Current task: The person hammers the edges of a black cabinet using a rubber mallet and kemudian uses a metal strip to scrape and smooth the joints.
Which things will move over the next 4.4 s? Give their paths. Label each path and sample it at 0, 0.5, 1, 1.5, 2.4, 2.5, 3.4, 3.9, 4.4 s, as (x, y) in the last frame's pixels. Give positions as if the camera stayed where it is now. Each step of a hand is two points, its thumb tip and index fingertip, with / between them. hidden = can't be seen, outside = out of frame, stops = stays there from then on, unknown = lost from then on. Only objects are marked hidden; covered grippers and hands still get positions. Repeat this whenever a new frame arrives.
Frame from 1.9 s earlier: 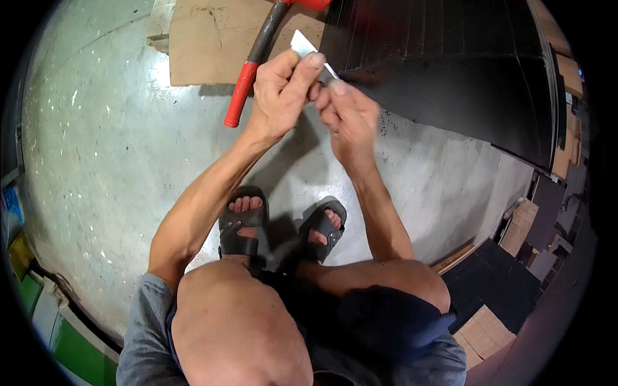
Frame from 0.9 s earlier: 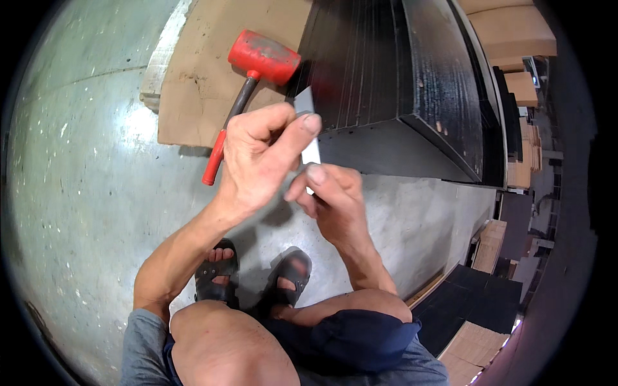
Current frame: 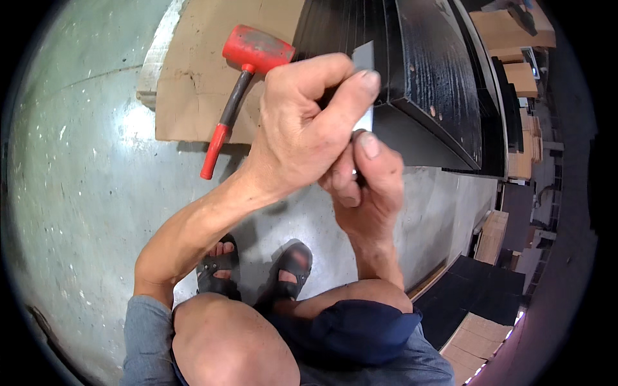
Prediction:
flat metal scraper blade: (364, 106) (340, 101) (316, 109) (294, 118) (271, 133) (280, 125) (273, 127) (282, 182) hidden
left hand: (369, 83)/(329, 118) (337, 90)/(308, 118) (315, 101)/(298, 125) (289, 115)/(278, 138) (271, 131)/(269, 148) (276, 126)/(273, 142) (272, 125)/(264, 144) (263, 145)/(259, 137) (372, 121)/(385, 60)
right hand: (369, 142)/(334, 181) (348, 138)/(320, 175) (318, 141)/(300, 170) (295, 141)/(282, 165) (289, 146)/(281, 167) (289, 145)/(280, 163) (281, 144)/(269, 162) (287, 187)/(283, 199) (410, 195)/(415, 183)

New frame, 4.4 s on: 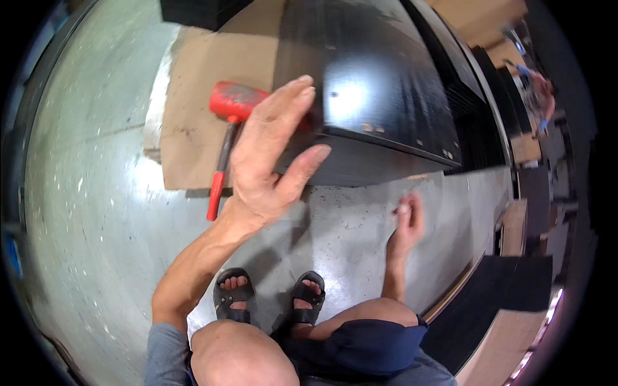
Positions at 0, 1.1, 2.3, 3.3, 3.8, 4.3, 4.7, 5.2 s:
flat metal scraper blade: hidden hidden hidden (287, 223) (287, 226) (290, 209) (275, 187) (306, 132)
left hand: (318, 148)/(308, 94) (310, 139)/(299, 101) (305, 169)/(295, 131) (260, 180)/(268, 180) (270, 199)/(277, 204) (263, 221)/(271, 225) (266, 180)/(273, 193) (292, 119)/(300, 146)
right hand: (402, 206)/(407, 193) (441, 165)/(453, 152) (424, 181)/(429, 172) (294, 229)/(296, 211) (296, 232)/(294, 223) (296, 218)/(298, 210) (297, 196)/(296, 194) (360, 144)/(335, 180)

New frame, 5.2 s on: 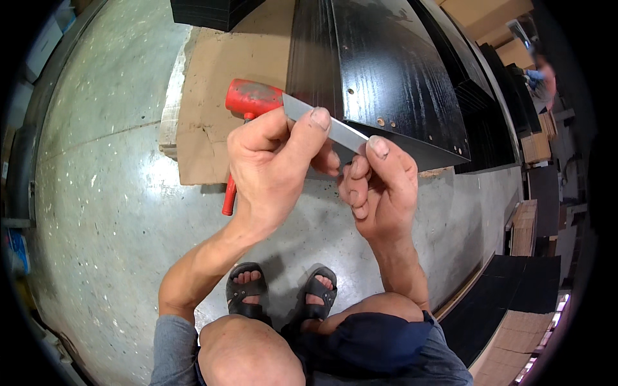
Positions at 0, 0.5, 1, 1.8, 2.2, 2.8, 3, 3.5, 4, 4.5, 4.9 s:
flat metal scraper blade: (330, 126) (318, 131) (306, 140) (297, 139) (298, 151) (306, 148) (330, 117) (313, 123) (286, 164) (282, 175) (276, 171)
left hand: (318, 113)/(324, 139) (309, 117)/(318, 142) (296, 125)/(303, 149) (292, 132)/(295, 155) (296, 137)/(291, 163) (304, 137)/(296, 164) (320, 106)/(316, 138) (307, 119)/(296, 148) (285, 154)/(283, 170) (278, 167)/(275, 178) (274, 169)/(277, 181)
right hand: (379, 139)/(356, 173) (366, 139)/(345, 169) (347, 148)/(331, 175) (334, 157)/(315, 179) (322, 177)/(307, 202) (344, 166)/(332, 197) (374, 143)/(355, 182) (345, 157)/(325, 188) (299, 185)/(289, 202) (292, 189)/(287, 201) (294, 182)/(290, 195)

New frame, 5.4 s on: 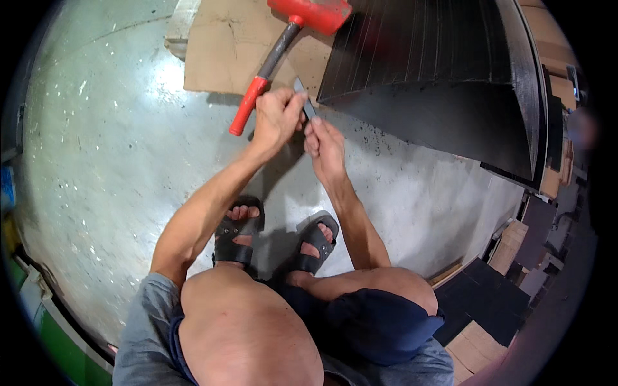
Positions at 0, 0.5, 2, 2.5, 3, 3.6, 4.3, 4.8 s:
flat metal scraper blade: (305, 101) (355, 164) (334, 161) (356, 156) (447, 81) (432, 68) (422, 69) (324, 98)
left hand: (303, 94)/(300, 112) (340, 139)/(313, 89) (438, 100)/(423, 14) (341, 53)/(346, 42) (450, 57)/(425, 108) (440, 48)/(416, 96) (421, 50)/(392, 74) (324, 88)/(314, 106)
right hand: (320, 121)/(312, 135) (359, 178)/(351, 187) (339, 175)/(332, 185) (371, 176)/(359, 193) (482, 134)/(451, 173) (471, 120)/(439, 152) (418, 123)/(377, 145) (336, 122)/(324, 137)

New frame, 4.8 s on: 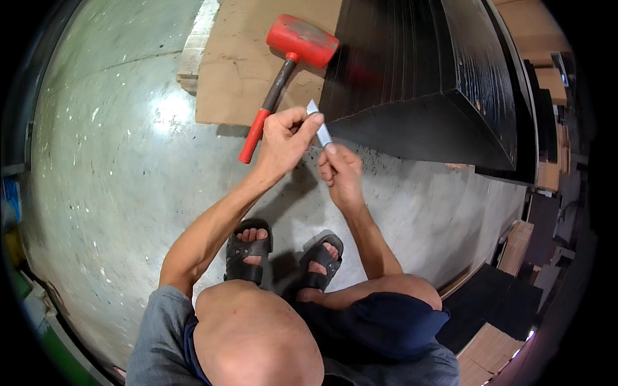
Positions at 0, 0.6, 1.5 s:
flat metal scraper blade: (320, 125) (304, 130) (282, 181)
left hand: (319, 116)/(312, 133) (303, 121)/(301, 134) (283, 171)/(280, 183)
right hand: (332, 146)/(323, 160) (317, 140)/(310, 154) (293, 189)/(287, 198)

